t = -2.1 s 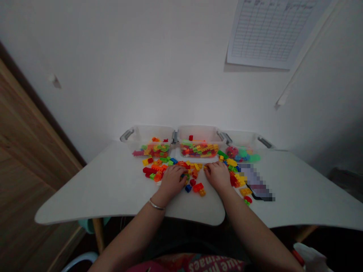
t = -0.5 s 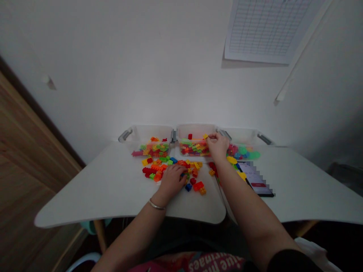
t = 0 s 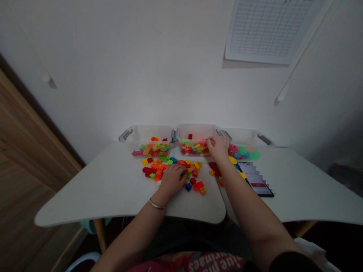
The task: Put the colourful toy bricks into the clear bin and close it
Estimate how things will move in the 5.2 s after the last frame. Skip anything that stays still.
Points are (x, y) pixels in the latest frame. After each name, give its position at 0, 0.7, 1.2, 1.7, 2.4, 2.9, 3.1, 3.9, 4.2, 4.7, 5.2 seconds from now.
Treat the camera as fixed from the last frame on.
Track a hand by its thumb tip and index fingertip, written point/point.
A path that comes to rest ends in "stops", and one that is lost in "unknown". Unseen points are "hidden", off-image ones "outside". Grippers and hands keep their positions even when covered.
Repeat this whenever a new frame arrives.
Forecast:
small amber brick: (212, 172) (212, 172) (208, 174) (205, 175) (206, 139) hidden hidden hidden hidden hidden hidden
right hand: (208, 140)/(207, 141) (212, 168)/(212, 166) (208, 173)/(205, 171) (207, 175)/(203, 175) (206, 139)/(201, 135) (195, 144)/(193, 138) (196, 146)/(193, 138) (200, 163)/(195, 160) (199, 169)/(194, 166) (203, 168)/(199, 166) (203, 168)/(200, 164)

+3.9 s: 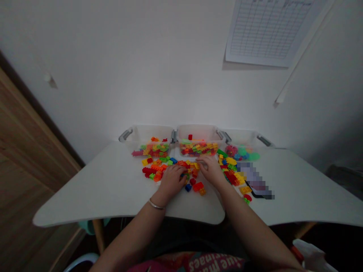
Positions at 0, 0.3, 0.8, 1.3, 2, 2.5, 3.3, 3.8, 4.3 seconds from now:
small yellow brick: (198, 165) (198, 166) (201, 166) (201, 166) (212, 155) (203, 137) hidden hidden hidden
right hand: (200, 163)/(195, 161) (199, 170)/(194, 166) (203, 169)/(199, 166) (202, 169)/(200, 164) (206, 152)/(206, 148) (203, 139)/(203, 134) (203, 143)/(201, 138) (199, 167)/(196, 162) (199, 172)/(195, 165)

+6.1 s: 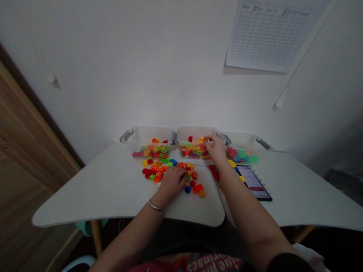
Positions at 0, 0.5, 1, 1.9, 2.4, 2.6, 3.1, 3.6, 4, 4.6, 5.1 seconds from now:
small orange brick: hidden hidden hidden (196, 173) (198, 171) (197, 171) (193, 171) (195, 169) (213, 140) (211, 147) hidden
left hand: (185, 178)/(187, 174) (185, 178)/(187, 173) (185, 178)/(188, 173) (185, 177)/(188, 173) (186, 177)/(188, 173) (186, 176)/(188, 172) (188, 174)/(190, 167) (189, 174)/(189, 170) (188, 176)/(189, 172) (189, 176)/(189, 172) (188, 174)/(189, 167)
right hand: (206, 141)/(204, 139) (205, 143)/(201, 139) (204, 157)/(199, 156) (196, 175)/(193, 170) (197, 173)/(195, 166) (197, 172)/(196, 168) (193, 174)/(190, 167) (196, 171)/(194, 167) (212, 142)/(214, 140) (209, 147)/(208, 142) (198, 164)/(194, 160)

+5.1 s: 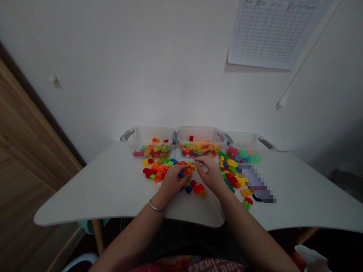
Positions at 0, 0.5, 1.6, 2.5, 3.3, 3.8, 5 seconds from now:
small orange brick: (188, 171) (188, 171) (217, 140) hidden hidden hidden hidden
long red brick: (216, 172) (216, 172) (216, 172) (216, 172) (213, 170) (210, 171) (197, 174)
left hand: (188, 174)/(189, 167) (187, 175)/(186, 167) (185, 173)/(187, 172) (185, 174)/(188, 172) (185, 174)/(189, 173) stops
right hand: (198, 164)/(194, 160) (191, 174)/(188, 170) (218, 144)/(218, 139) (219, 147)/(218, 140) (211, 173)/(213, 167) (208, 171)/(208, 166) (200, 166)/(199, 166)

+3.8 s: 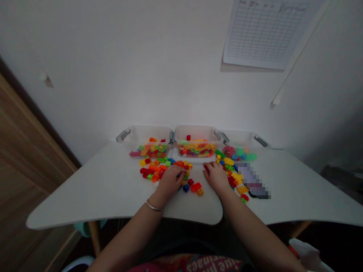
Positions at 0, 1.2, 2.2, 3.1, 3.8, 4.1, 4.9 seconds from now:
long red brick: (206, 170) (194, 173) (191, 175) stops
long teal brick: (222, 183) (222, 183) (222, 183) (222, 183) (222, 183) (214, 179) hidden
right hand: (205, 170)/(205, 165) (197, 165)/(196, 165) (212, 169)/(213, 166) (206, 166)/(205, 166) (214, 169)/(216, 166) (211, 176)/(213, 172) (208, 169)/(207, 168)

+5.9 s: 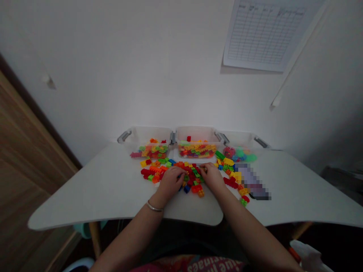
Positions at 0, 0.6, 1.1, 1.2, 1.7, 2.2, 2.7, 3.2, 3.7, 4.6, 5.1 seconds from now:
long teal brick: (201, 175) (207, 180) stops
large yellow brick: hidden hidden hidden hidden (216, 173) (217, 169) (191, 165) (186, 169) stops
left hand: (183, 174)/(187, 175) (183, 174)/(187, 176) (183, 174)/(187, 175) (184, 174)/(187, 175) (183, 174)/(187, 175) (183, 174)/(187, 176) (180, 171)/(184, 171) stops
right hand: (201, 169)/(200, 168) (220, 173)/(226, 167) (217, 173)/(220, 167) (218, 174)/(221, 168) (214, 172)/(215, 169) (215, 168)/(214, 166) (190, 166)/(189, 163) (185, 169)/(184, 163) (220, 164)/(222, 156) (217, 168)/(219, 164) (214, 166)/(219, 156)

